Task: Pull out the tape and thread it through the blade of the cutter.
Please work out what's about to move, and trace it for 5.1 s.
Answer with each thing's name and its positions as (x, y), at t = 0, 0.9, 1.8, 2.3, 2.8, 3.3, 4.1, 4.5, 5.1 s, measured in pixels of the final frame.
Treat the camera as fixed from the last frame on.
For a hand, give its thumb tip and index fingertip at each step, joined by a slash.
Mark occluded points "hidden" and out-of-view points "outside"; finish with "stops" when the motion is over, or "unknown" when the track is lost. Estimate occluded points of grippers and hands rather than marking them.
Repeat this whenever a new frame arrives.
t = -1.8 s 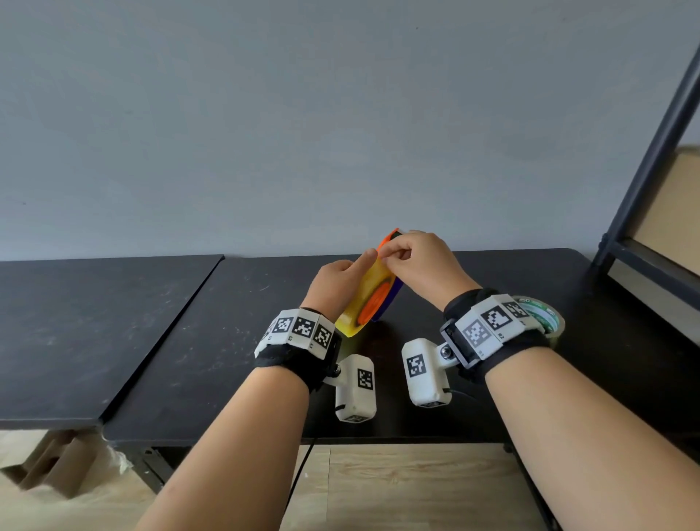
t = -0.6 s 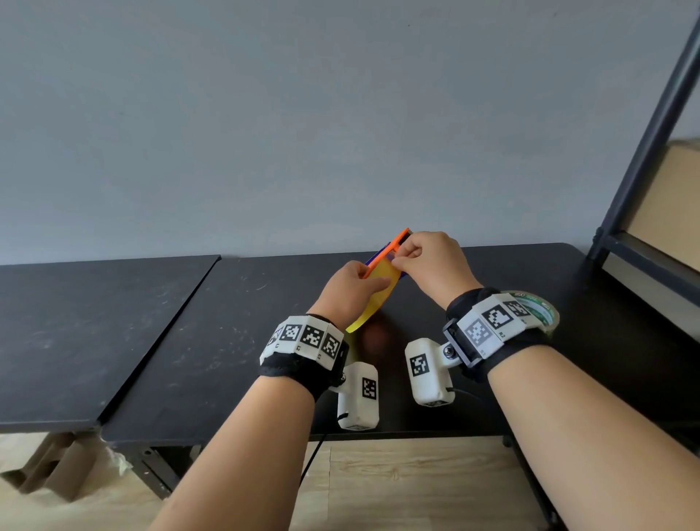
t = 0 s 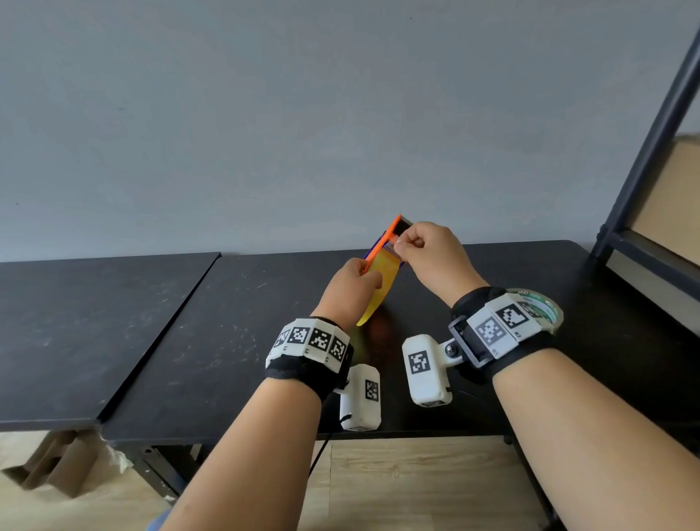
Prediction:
left hand: (379, 280)/(378, 271) (389, 290)/(376, 272) (395, 285)/(375, 272) (400, 279)/(377, 271) (393, 272)/(376, 271) (388, 266)/(373, 275) (389, 285)/(375, 252) (386, 287)/(370, 257) (388, 291)/(376, 257)
right hand: (399, 238)/(398, 245) (414, 232)/(410, 237) (418, 230)/(427, 245) (422, 240)/(445, 249) (423, 226)/(420, 234) (441, 222)/(431, 229) (444, 223)/(429, 232) (427, 240)/(421, 240) (424, 255)/(415, 257)

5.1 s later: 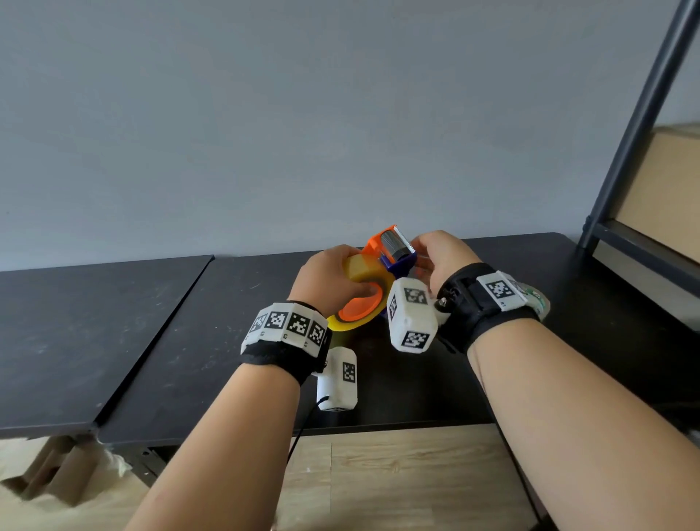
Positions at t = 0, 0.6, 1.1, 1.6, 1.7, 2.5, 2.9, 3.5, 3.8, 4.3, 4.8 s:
orange and blue tape dispenser with yellow tape: (371, 278) (379, 278) (377, 281) (386, 267) (388, 267) (369, 265) (373, 270) (377, 268) stops
left hand: (378, 286)/(366, 254) (376, 294)/(374, 253) (365, 278)/(377, 240) (367, 251)/(368, 217) (373, 248)/(367, 221) (317, 212)/(318, 214) (331, 231)/(339, 231) (339, 241)/(343, 233) (342, 255)/(356, 242) (327, 246)/(337, 235) (348, 249)/(346, 220)
right hand: (413, 251)/(404, 253) (407, 263)/(392, 264) (412, 299)/(399, 289) (401, 281)/(393, 274) (395, 279)/(390, 275) (366, 267)/(377, 257) (363, 264)/(372, 268) (367, 258)/(375, 267) (370, 252)/(379, 261) (374, 254)/(380, 261) (369, 257)/(375, 260)

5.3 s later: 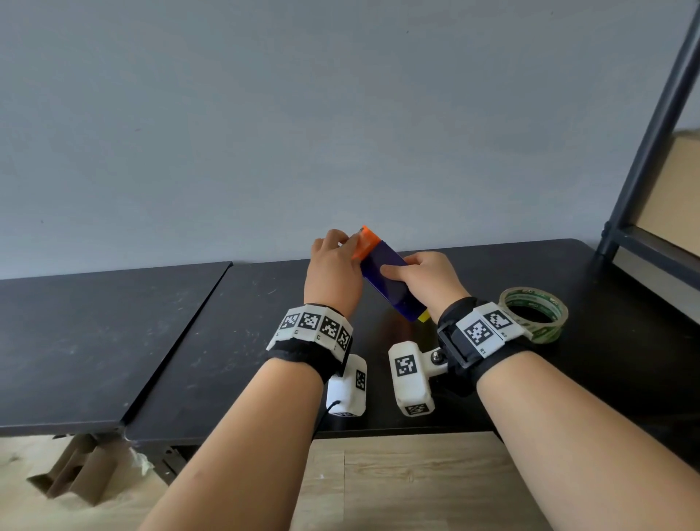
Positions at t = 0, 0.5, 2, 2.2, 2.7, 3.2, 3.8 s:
orange and blue tape dispenser with yellow tape: (390, 276) (385, 282) (388, 289) (387, 293) (414, 298) stops
green patterned tape roll: (534, 313) (534, 313) (534, 313) (534, 313) (534, 313) (506, 298) (478, 283)
left hand: (350, 252)/(360, 236) (343, 254)/(350, 255) (343, 321)/(352, 314) (334, 316)/(349, 304) (378, 302)/(389, 276) (400, 308)/(415, 277) (391, 296)/(408, 269)
right hand: (381, 268)/(388, 274) (377, 276)/(387, 277) (381, 301)/(396, 284) (389, 298)/(401, 275) (470, 291)/(468, 270) (503, 310)/(498, 311) (476, 285)/(474, 280)

